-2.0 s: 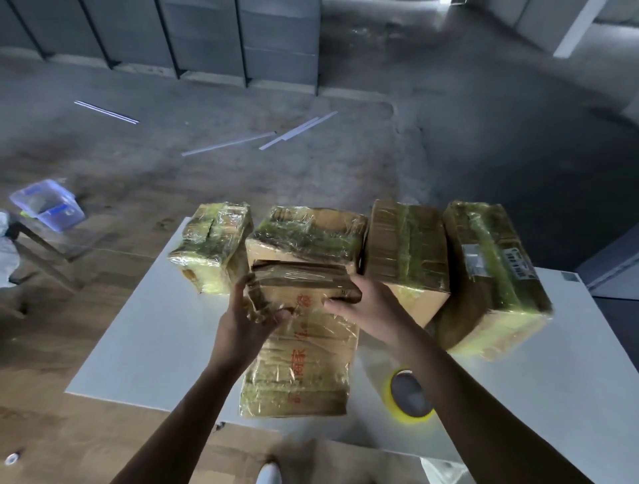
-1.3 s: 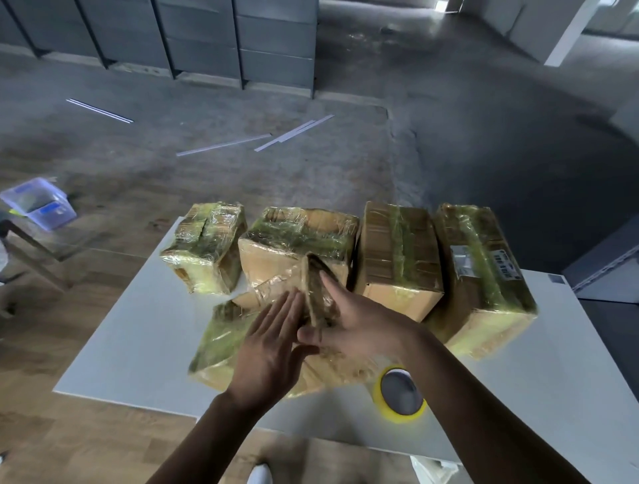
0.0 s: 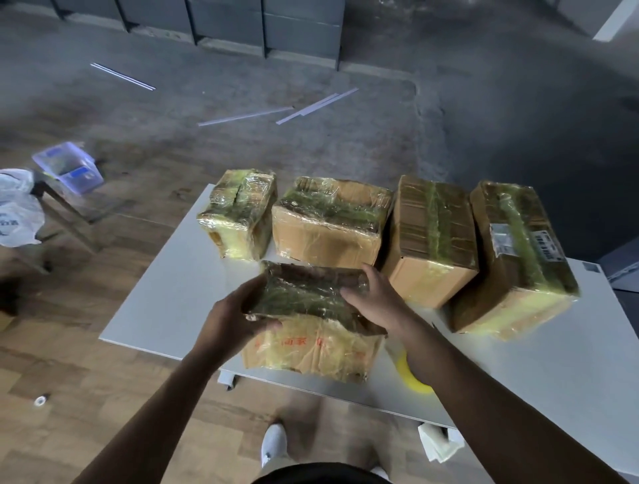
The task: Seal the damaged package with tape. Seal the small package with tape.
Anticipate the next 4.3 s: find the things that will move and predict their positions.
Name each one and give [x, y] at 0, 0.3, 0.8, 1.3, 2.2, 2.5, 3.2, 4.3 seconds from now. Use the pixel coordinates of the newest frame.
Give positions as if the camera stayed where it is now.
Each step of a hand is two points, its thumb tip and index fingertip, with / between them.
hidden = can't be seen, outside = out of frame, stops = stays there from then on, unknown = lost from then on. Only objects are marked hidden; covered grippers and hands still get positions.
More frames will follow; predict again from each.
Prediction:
crumpled cardboard package with red print: [313, 321] [304, 321] [327, 296] [325, 281] [334, 283] [343, 275] [393, 235] [579, 170]
left hand: [282, 329]/[265, 275] [291, 274]/[265, 241] [282, 219]/[275, 214] [303, 266]/[292, 219] [329, 247]/[322, 240] [324, 222]/[322, 225] [327, 162]/[335, 157] [634, 153]/[583, 130]
right hand: [339, 285]/[357, 264] [330, 314]/[335, 268] [371, 295]/[369, 296] [360, 288]/[360, 276] [378, 278]/[390, 253] [400, 255]/[439, 205] [460, 206]/[459, 202] outside

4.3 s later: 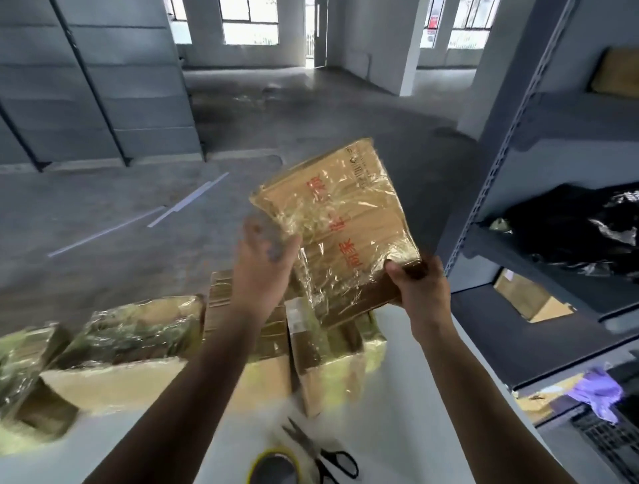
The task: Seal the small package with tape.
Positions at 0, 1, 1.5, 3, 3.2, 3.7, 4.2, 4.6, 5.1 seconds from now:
crumpled cardboard package with red print: [337, 230] [413, 320] [416, 316] [433, 319] stops
small tape-wrapped package: [371, 341] [371, 341] [371, 341] [392, 253] [368, 232] [221, 249] [67, 391] outside outside
left hand: [303, 236]/[272, 222] [422, 352]/[420, 344] [412, 348]/[401, 328] [390, 256]/[364, 253] [388, 244]/[354, 242] [247, 267]/[221, 261] [84, 368]/[86, 365] outside/[104, 416] outside/[107, 451]
right hand: [385, 262]/[406, 255] [465, 332]/[469, 329] [431, 333]/[432, 315] [406, 269]/[401, 281] [388, 254]/[381, 255] [243, 267]/[258, 251] [128, 358]/[138, 376] [139, 437]/[136, 432] [136, 457]/[144, 447]

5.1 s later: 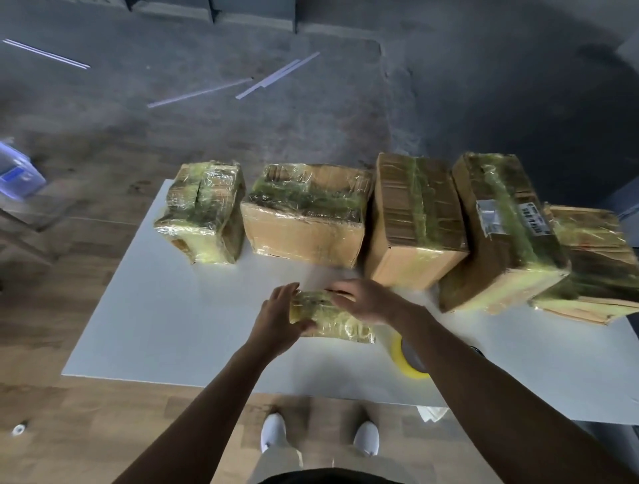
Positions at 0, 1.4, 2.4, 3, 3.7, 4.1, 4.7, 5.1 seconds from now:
small tape-wrapped package: [332, 318] [346, 297] [338, 299] stops
yellow tape roll: [409, 356] [409, 356] [426, 323] [415, 264] [385, 258] [379, 264] [362, 272] [364, 283]
left hand: [314, 325]/[296, 282] [338, 315]/[341, 294] [423, 371]/[433, 366] [382, 278]/[392, 278] [355, 257]/[358, 262] [334, 261]/[339, 265] [315, 249]/[312, 252] [300, 252]/[293, 257]
right hand: [330, 294]/[325, 289] [382, 300]/[376, 280] [455, 316]/[458, 294] [433, 263]/[437, 261] [403, 260]/[408, 236] [398, 273]/[397, 243] [364, 275]/[357, 236] [360, 287]/[349, 259]

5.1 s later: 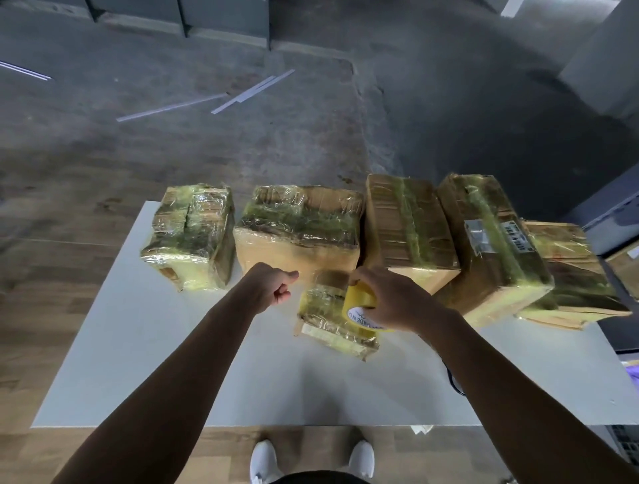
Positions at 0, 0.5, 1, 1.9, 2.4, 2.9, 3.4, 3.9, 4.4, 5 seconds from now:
yellow tape roll: [363, 305] [356, 302] [352, 301] [351, 303] [354, 303] [376, 308] [374, 304] [389, 315] [384, 323] [384, 322]
left hand: [298, 277]/[291, 282] [297, 272]/[286, 278] [298, 287]/[287, 295] [285, 305]/[289, 305] [323, 341]/[330, 276] [318, 343]/[322, 288] [313, 343]/[329, 291] [309, 346]/[323, 297] [310, 331]/[341, 290] [352, 342]/[358, 292]
right hand: [362, 311]/[350, 283] [355, 302]/[343, 282] [348, 298]/[338, 280] [347, 301]/[337, 282] [348, 302]/[333, 279] [377, 311]/[356, 288] [381, 311]/[361, 280] [381, 312]/[362, 291] [379, 325]/[366, 302] [380, 323]/[366, 299]

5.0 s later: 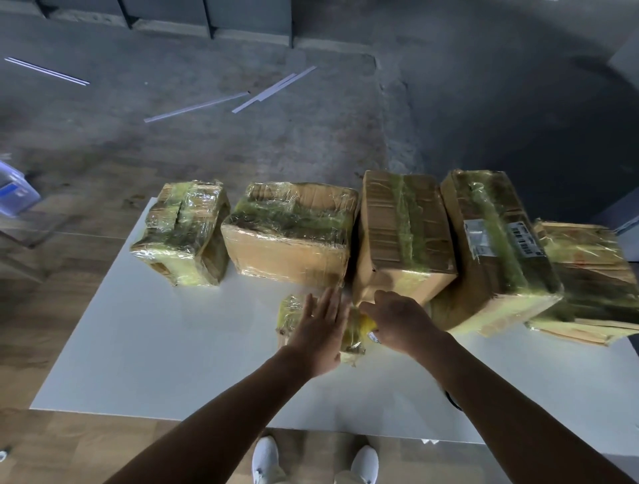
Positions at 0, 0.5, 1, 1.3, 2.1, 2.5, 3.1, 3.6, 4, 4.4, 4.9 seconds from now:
small tape-wrapped package: [319, 325] [312, 325] [314, 330] [322, 335] [305, 344] [291, 338] [303, 338] [298, 346] [288, 340] [297, 342] [294, 339]
yellow tape roll: [371, 327] [371, 332] [378, 328] [371, 319] [336, 321] [356, 334] [343, 338] [323, 323] [334, 327] [327, 323] [342, 334]
left hand: [337, 346]/[346, 294] [353, 346]/[354, 295] [322, 347]/[311, 283] [320, 350]/[319, 302] [301, 368]/[303, 299] [281, 370]/[300, 309] [319, 343]/[328, 298] [289, 348]/[283, 292] [268, 343]/[261, 290] [283, 357]/[285, 297] [277, 340]/[280, 294]
right hand: [368, 328]/[355, 301] [371, 332]/[357, 306] [380, 336]/[361, 302] [376, 319]/[349, 290] [346, 321]/[318, 288] [354, 335]/[327, 308] [345, 341]/[326, 305] [332, 328]/[311, 293] [342, 329]/[312, 300] [335, 330]/[313, 294] [347, 330]/[323, 312]

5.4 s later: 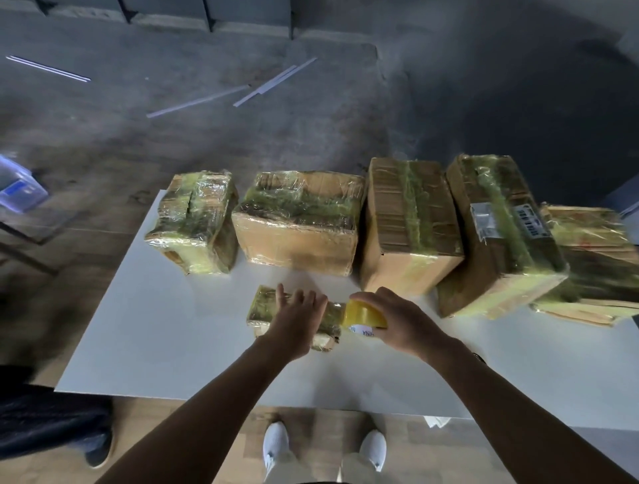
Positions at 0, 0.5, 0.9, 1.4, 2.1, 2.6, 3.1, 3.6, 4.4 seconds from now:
small tape-wrapped package: [294, 318] [312, 311] [308, 313] [310, 318] [285, 314] [288, 315] [297, 318] [292, 320] [285, 316]
yellow tape roll: [364, 317] [375, 311] [347, 298] [349, 293] [333, 309] [335, 308] [352, 312] [319, 300] [341, 321]
left hand: [309, 330]/[321, 292] [316, 331]/[309, 288] [310, 333]/[292, 280] [313, 326]/[315, 265] [265, 318]/[269, 267] [300, 322]/[308, 270] [291, 334]/[280, 278] [280, 326]/[281, 271] [299, 337]/[305, 283]
right hand: [367, 330]/[348, 295] [379, 319]/[355, 294] [346, 301]/[321, 279] [348, 304]/[330, 271] [333, 306]/[313, 286] [338, 315]/[313, 281] [350, 317]/[326, 289] [327, 308]/[301, 272] [343, 325]/[323, 299]

